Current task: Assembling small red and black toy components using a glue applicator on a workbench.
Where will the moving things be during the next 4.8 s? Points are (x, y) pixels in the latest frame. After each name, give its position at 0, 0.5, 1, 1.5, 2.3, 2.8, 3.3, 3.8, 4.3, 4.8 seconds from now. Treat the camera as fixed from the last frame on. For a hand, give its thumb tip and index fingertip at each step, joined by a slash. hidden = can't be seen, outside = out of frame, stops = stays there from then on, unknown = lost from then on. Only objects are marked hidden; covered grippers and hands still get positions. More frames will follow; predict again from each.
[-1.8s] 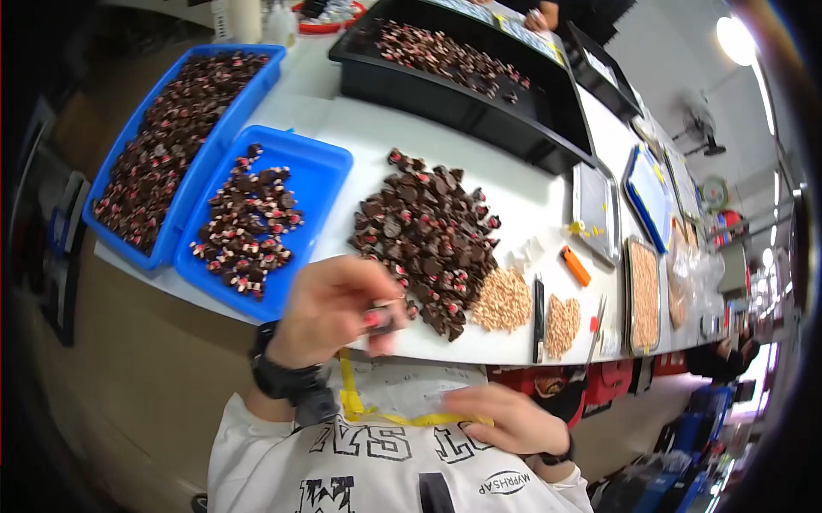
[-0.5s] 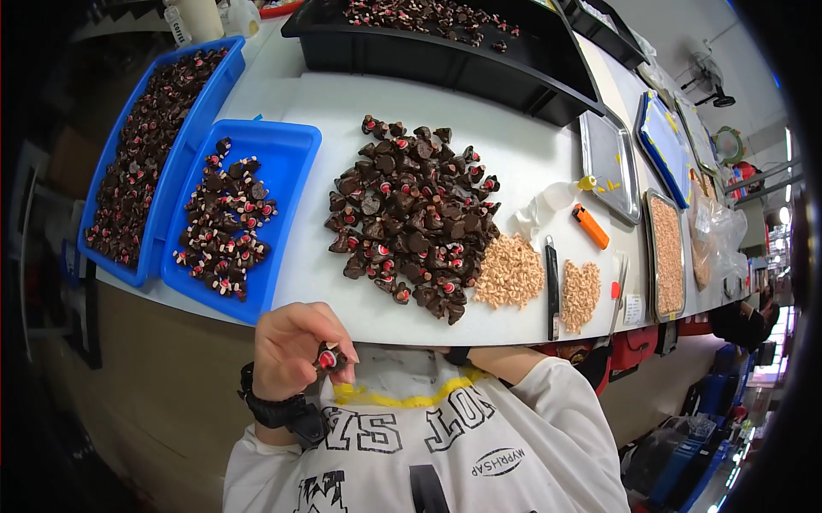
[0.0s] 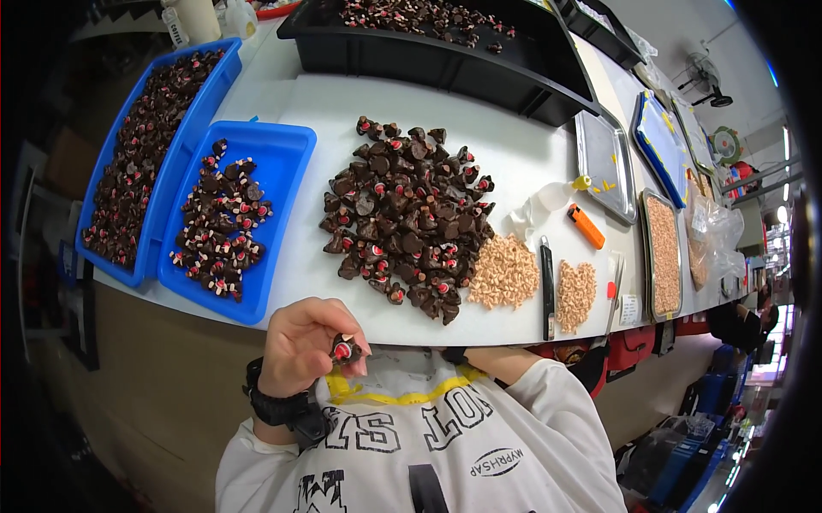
small dark brown and red toy figurine: (344, 349) (358, 350) (424, 388) (443, 391) hidden hidden hidden hidden (214, 266) hidden
clear glue bottle with yellow cap: (556, 195) (556, 195) (556, 195) (556, 195) (556, 195) (556, 195) (556, 195) (556, 195) (556, 195) (599, 221)
left hand: (316, 362)/(351, 325) (332, 362)/(362, 328) (415, 408)/(443, 365) (429, 404)/(457, 349) (400, 350)/(395, 316) (424, 340)/(418, 313) (421, 337)/(416, 287) (398, 341)/(396, 310) (217, 271)/(205, 241) (347, 293)/(347, 264)

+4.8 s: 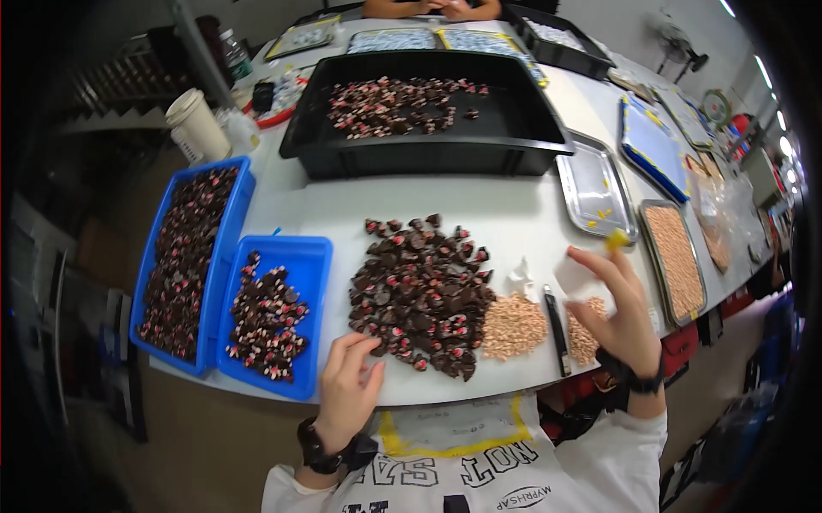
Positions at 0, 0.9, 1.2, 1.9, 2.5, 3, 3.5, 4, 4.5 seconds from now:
clear glue bottle with yellow cap: (588, 268) (497, 450) (495, 437) (543, 438) hidden hidden hidden hidden hidden
small dark brown and red toy figurine: hidden (463, 430) (467, 413) (474, 404) hidden hidden (374, 342) (373, 315) (353, 289)
left hand: (385, 365)/(381, 342) (455, 412)/(465, 402) (455, 414)/(466, 395) (468, 422)/(481, 387) outside outside (424, 380)/(359, 326) (381, 363)/(367, 272) (374, 316)/(343, 265)
right hand: (582, 306)/(587, 259) (471, 442)/(478, 435) (469, 430)/(475, 419) (532, 450)/(552, 404) (173, 478)/(222, 459) outside outside outside outside

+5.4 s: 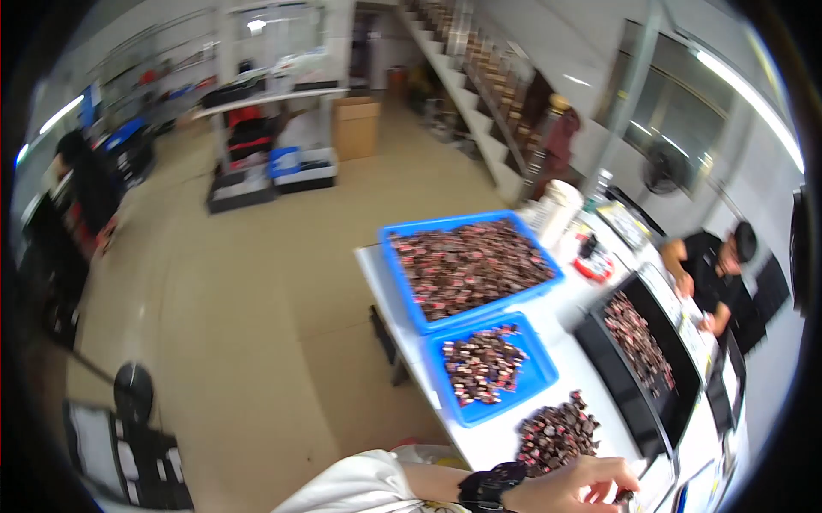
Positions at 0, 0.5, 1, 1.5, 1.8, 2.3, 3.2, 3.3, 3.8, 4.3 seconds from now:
small dark brown and red toy figurine: (624, 498) (555, 512) (523, 502) (522, 507) (520, 509) (525, 505) (524, 500) (524, 502) outside outside
left hand: outside/(632, 492) outside/(569, 499) (513, 505)/(529, 491) (511, 509)/(530, 498) (508, 512)/(528, 498) (514, 510)/(530, 492) (518, 506)/(529, 488) (517, 508)/(528, 490) (513, 512)/(525, 507) (519, 511)/(524, 512)
right hand: (529, 478)/(558, 460) outside outside outside outside outside outside outside outside outside

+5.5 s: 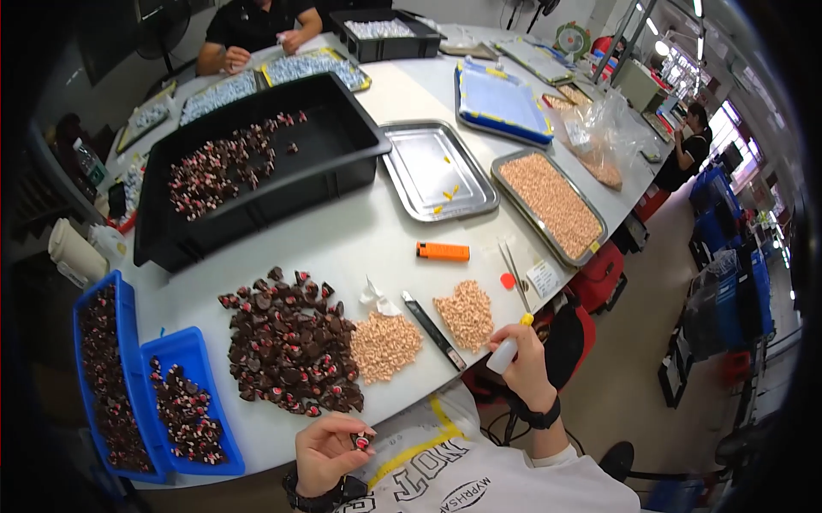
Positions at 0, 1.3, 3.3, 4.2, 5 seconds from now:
clear glue bottle with yellow cap: (507, 349) (427, 432) (436, 439) (393, 475) (400, 488)
small dark brown and red toy figurine: (362, 440) (402, 454) hidden hidden hidden
left hand: (368, 455)/(359, 427) (403, 471)/(407, 441) (216, 444)/(184, 424) (312, 412)/(306, 402) (299, 408)/(294, 397)
right hand: (494, 346)/(504, 336) (396, 436)/(397, 419) (412, 442)/(413, 432) (397, 462)/(384, 454) (409, 476)/(395, 465)

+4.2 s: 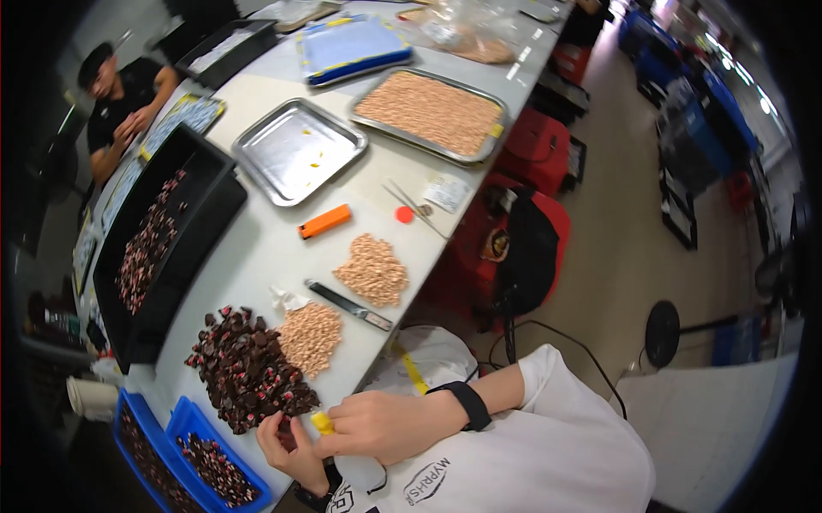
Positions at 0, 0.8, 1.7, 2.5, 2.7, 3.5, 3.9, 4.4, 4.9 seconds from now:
clear glue bottle with yellow cap: (353, 459) (365, 470) (381, 440) (400, 426) (403, 444) (358, 441) stops
small dark brown and red toy figurine: (286, 437) (278, 435) (285, 428) (302, 426) (303, 426) (321, 436) stops
left hand: (292, 421)/(280, 415) (283, 422)/(271, 415) (292, 430)/(280, 428) (312, 437)/(282, 415) (314, 437)/(292, 420) (326, 453)/(307, 425) stops
right hand: (356, 445)/(331, 442) (375, 454)/(343, 451) (384, 435)/(350, 439) (383, 451)/(370, 425) (410, 482)/(369, 440) (380, 470)/(327, 435) (351, 452)/(327, 436) (350, 455)/(323, 436) (352, 453)/(332, 439)

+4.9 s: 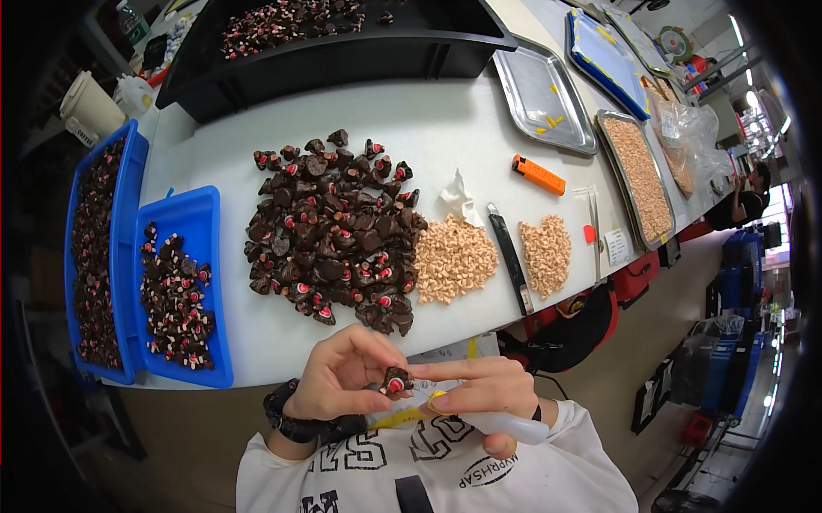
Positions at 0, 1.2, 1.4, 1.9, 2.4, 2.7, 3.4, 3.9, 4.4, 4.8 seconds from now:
clear glue bottle with yellow cap: (493, 421) (495, 312) (509, 314) (510, 359) (459, 397) (464, 404) (475, 402) (581, 365) (579, 310) (577, 312)
small dark brown and red toy figurine: (396, 382) (373, 361) (393, 375) (419, 387) (419, 402) (417, 399) (411, 374) stops
left hand: (387, 405)/(388, 360) (370, 385)/(359, 337) (386, 401)/(382, 354) (410, 410)/(426, 339) (408, 418)/(431, 349) (405, 415)/(430, 354) (404, 395)/(417, 350) (404, 396)/(416, 358) stops
right hand: (500, 440)/(437, 399) (491, 300)/(491, 293) (493, 299)/(500, 289) (480, 335)/(486, 330) (436, 384)/(427, 379) (439, 386)/(434, 387) (430, 382)/(450, 385) (552, 340)/(554, 329) (566, 290)/(583, 287) (561, 295)/(580, 287)

